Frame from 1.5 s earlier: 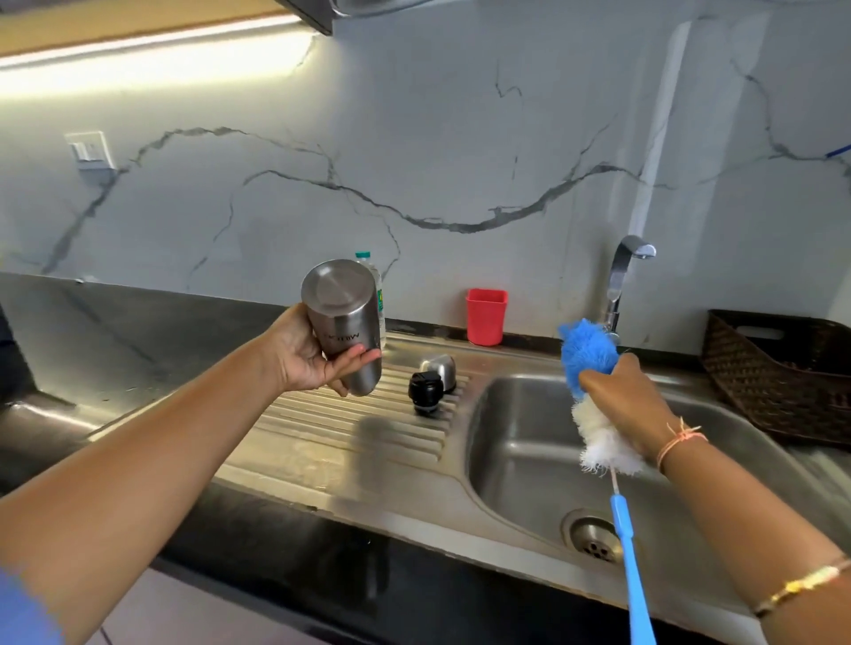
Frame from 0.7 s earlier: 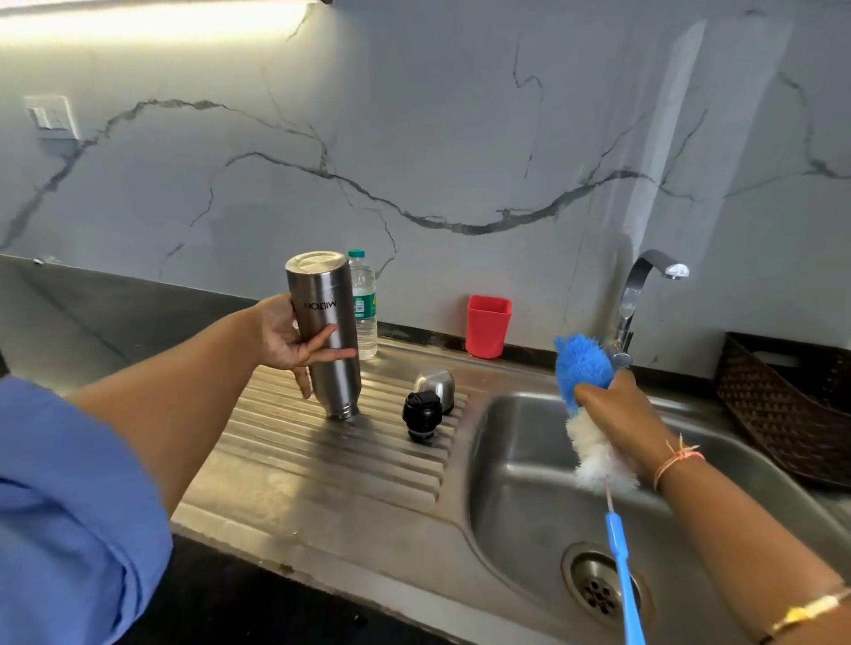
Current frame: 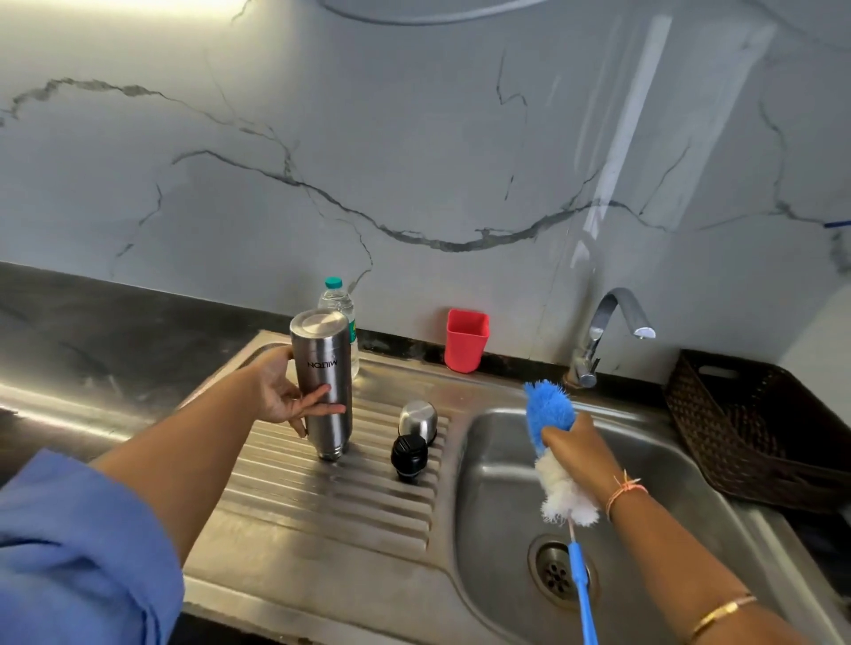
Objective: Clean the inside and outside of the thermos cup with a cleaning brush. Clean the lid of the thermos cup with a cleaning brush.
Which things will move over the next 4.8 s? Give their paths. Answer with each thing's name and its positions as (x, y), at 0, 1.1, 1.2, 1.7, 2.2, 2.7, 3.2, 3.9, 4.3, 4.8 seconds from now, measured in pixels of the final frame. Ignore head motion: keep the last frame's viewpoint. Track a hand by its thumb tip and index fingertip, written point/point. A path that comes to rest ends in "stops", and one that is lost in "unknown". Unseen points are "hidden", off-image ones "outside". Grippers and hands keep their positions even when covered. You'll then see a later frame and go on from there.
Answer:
blue and white bottle brush: (561, 485) (544, 458) (545, 448) (565, 327) (530, 303) (554, 322) (553, 365) (583, 424) (579, 423) (562, 430)
black thermos stopper lid: (410, 455) (410, 455) (410, 455) (413, 448) (414, 454) (418, 449) (459, 430) (538, 425) (530, 420) (513, 415)
left hand: (315, 348)/(315, 402) (305, 442)/(305, 438) (323, 473)/(333, 471) (422, 453)/(394, 422) (436, 470)/(406, 429) (439, 460)/(409, 433) (474, 449)/(460, 415) (548, 423)/(543, 402) (530, 406)/(537, 404) (521, 366)/(544, 382)
right hand: (543, 434)/(553, 425) (522, 412)/(532, 398) (525, 394)/(537, 383) (511, 313)/(504, 297) (480, 326)/(478, 319) (494, 306)/(492, 297) (547, 376)/(550, 354) (596, 440)/(592, 387) (589, 443)/(582, 391) (574, 451)/(570, 391)

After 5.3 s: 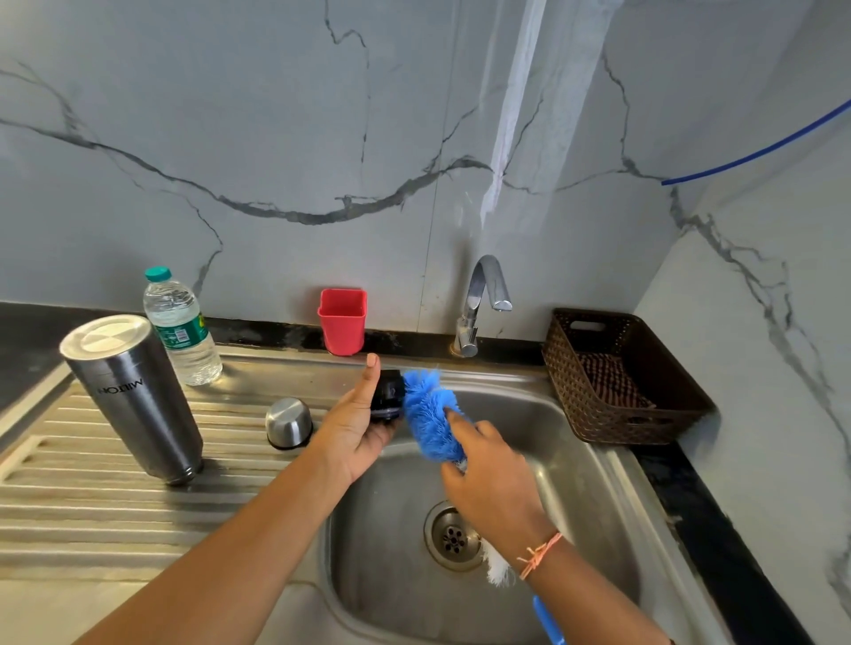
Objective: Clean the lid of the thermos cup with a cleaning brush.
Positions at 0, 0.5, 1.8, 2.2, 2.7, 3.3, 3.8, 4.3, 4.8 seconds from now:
blue and white bottle brush: (436, 428) (427, 423) (421, 417) (430, 412) (435, 412) (430, 420) (431, 431) (452, 454) (438, 416)
left hand: (379, 358)/(398, 376) (346, 357)/(401, 371) (369, 350)/(402, 363) (357, 355)/(394, 366) (387, 343)/(407, 368) (378, 367)/(397, 374) (360, 365)/(392, 383) (384, 366)/(399, 386) (373, 360)/(385, 374)
right hand: (443, 450)/(444, 391) (434, 449)/(434, 388) (431, 441)/(426, 380) (440, 435)/(436, 376) (444, 433)/(439, 383) (441, 439)/(432, 390) (436, 454)/(425, 435) (446, 461)/(442, 452) (449, 436)/(450, 378)

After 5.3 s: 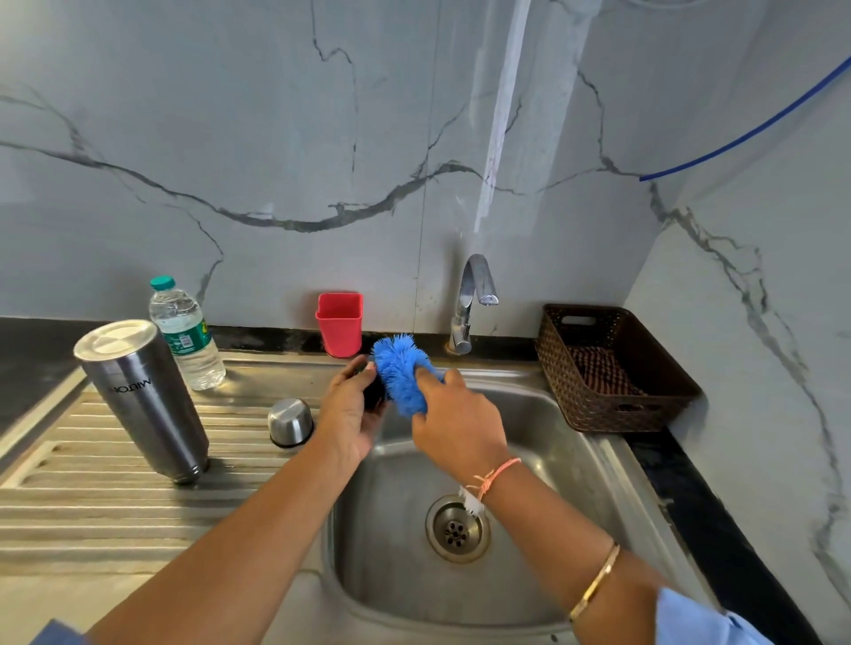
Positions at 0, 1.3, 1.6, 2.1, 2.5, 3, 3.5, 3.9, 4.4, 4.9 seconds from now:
blue and white bottle brush: (406, 384) (416, 410) (419, 406) (400, 411) (405, 397) (413, 421) (410, 424) (424, 403) (411, 412) (430, 400)
black thermos stopper lid: (374, 388) (372, 404) (380, 406) (370, 411) (378, 406) (367, 395) (367, 395) (382, 399) (362, 400) (375, 387)
left hand: (377, 370)/(379, 359) (364, 387)/(381, 396) (386, 390)/(397, 393) (367, 379)/(385, 389) (384, 378)/(397, 383) (366, 371)/(376, 382) (364, 371)/(376, 381) (381, 377)/(377, 378) (388, 426)/(384, 375) (391, 422)/(384, 368)
right hand: (420, 402)/(416, 356) (423, 431)/(422, 385) (424, 427)/(428, 380) (414, 433)/(412, 381) (414, 417)/(417, 366) (422, 443)/(422, 389) (417, 450)/(420, 394) (429, 423)/(438, 375) (421, 432)/(410, 382) (437, 417)/(434, 368)

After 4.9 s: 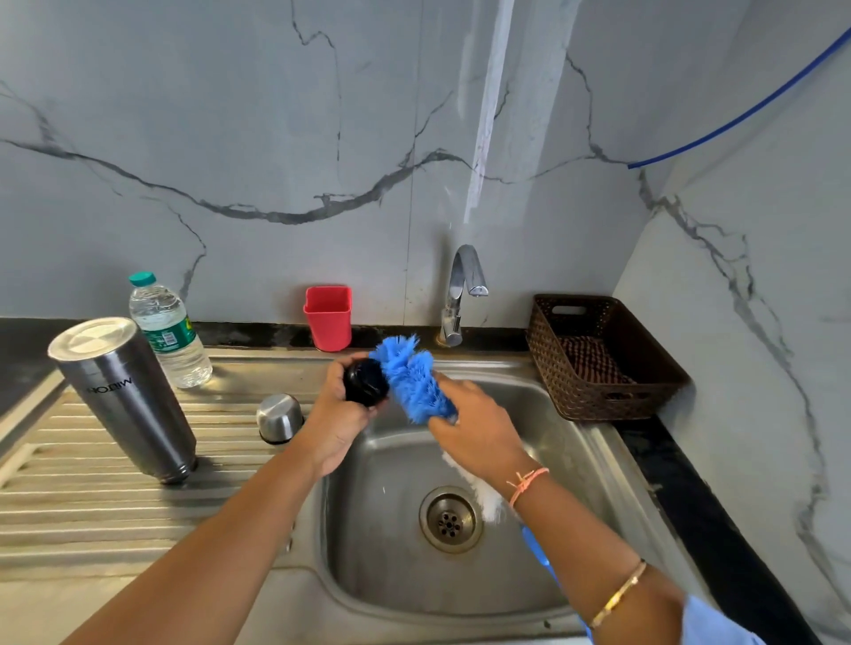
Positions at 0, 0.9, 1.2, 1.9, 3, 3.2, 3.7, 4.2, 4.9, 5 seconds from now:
blue and white bottle brush: (420, 394) (414, 409) (395, 422) (403, 414) (452, 418) (452, 419) (466, 434) (462, 430) (442, 434) (442, 433)
black thermos stopper lid: (364, 382) (349, 382) (344, 377) (344, 385) (378, 408) (386, 399) (407, 381) (412, 382) (409, 392) (410, 392)
left hand: (382, 416)/(374, 362) (365, 404)/(356, 363) (363, 405)/(355, 361) (376, 405)/(359, 365) (391, 423)/(388, 387) (392, 415)/(390, 377) (400, 402)/(403, 357) (419, 396)/(400, 358) (415, 395)/(406, 369) (406, 391)/(404, 370)
right hand: (428, 410)/(424, 361) (428, 423)/(415, 372) (411, 438)/(398, 386) (414, 431)/(405, 378) (426, 425)/(446, 408) (425, 427)/(444, 407) (444, 404)/(433, 387) (442, 389)/(443, 371) (416, 407)/(437, 353) (416, 407)/(439, 355)

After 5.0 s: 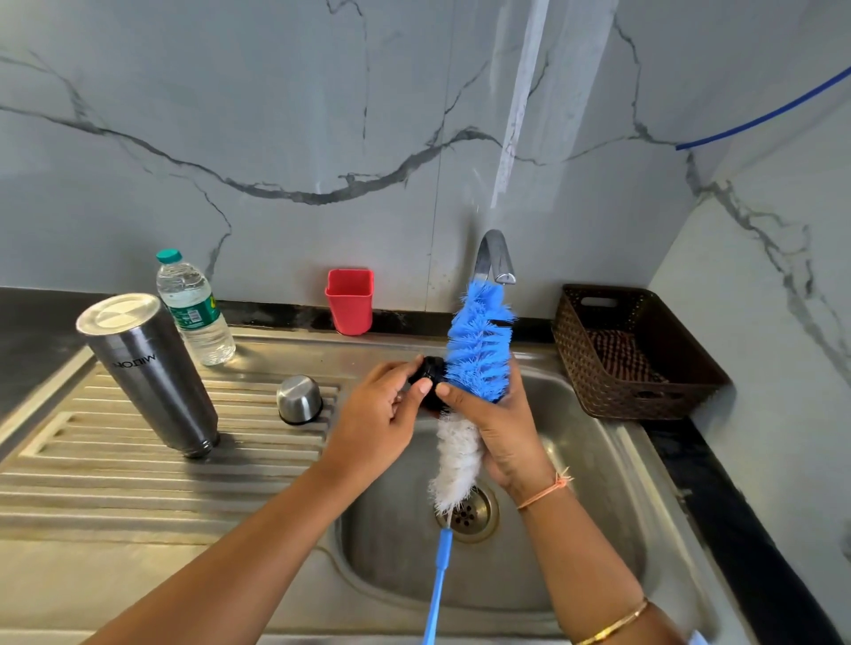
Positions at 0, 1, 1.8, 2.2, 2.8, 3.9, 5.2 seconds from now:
blue and white bottle brush: (461, 426) (471, 426) (424, 384) (412, 391) (410, 402) (458, 403) (421, 349)
black thermos stopper lid: (429, 382) (437, 385) (355, 361) (360, 366) (361, 371) (375, 385) (371, 407)
left hand: (425, 381)/(425, 358) (451, 394)/(438, 377) (385, 385)/(362, 342) (388, 386)/(370, 344) (369, 388)/(363, 349) (402, 411)/(380, 366) (382, 381)/(375, 389)
right hand: (436, 397)/(461, 344) (450, 388)/(449, 362) (418, 411)/(418, 346) (414, 402)/(406, 359) (412, 415)/(400, 373) (450, 406)/(460, 360) (420, 360)/(421, 312)

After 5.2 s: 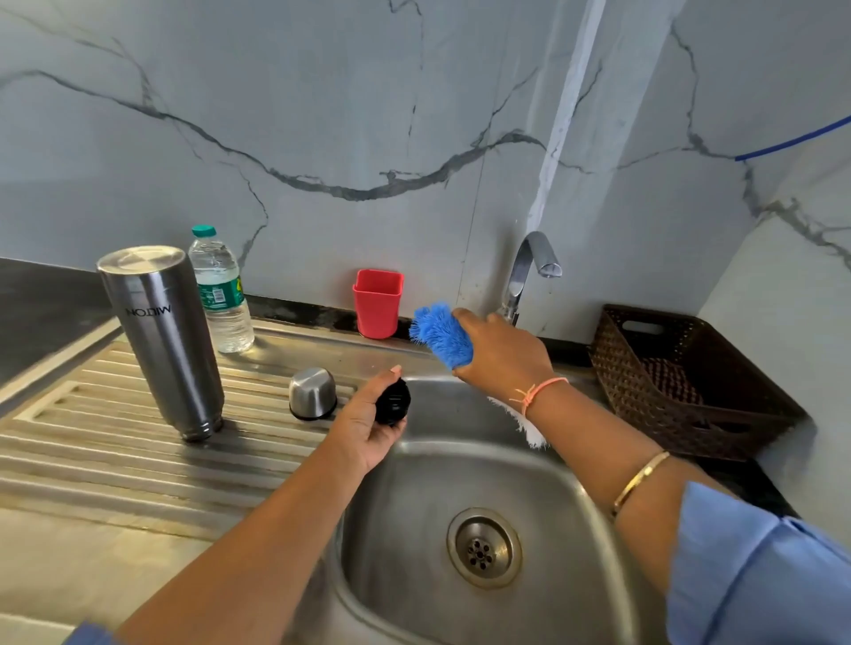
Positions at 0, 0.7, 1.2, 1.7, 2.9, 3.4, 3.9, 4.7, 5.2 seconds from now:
blue and white bottle brush: (451, 343) (446, 393) (442, 393) (429, 397) (492, 286) (436, 230) (428, 227) (453, 235) (507, 325)
black thermos stopper lid: (391, 400) (382, 408) (281, 417) (260, 423) stops
left hand: (406, 374)/(397, 383) (390, 388)/(384, 393) (306, 417)/(278, 393) (280, 436)/(250, 397) (341, 384)/(335, 349) (363, 402)/(366, 381) (366, 395)/(371, 385) (359, 383)/(365, 359) (348, 384)/(336, 360)
right hand: (450, 355)/(454, 304) (442, 407)/(450, 357) (434, 411)/(445, 366) (420, 418)/(430, 373) (417, 279)/(408, 249) (393, 264)/(395, 260) (389, 273)/(387, 264) (394, 255)/(399, 247) (432, 314)/(433, 295)

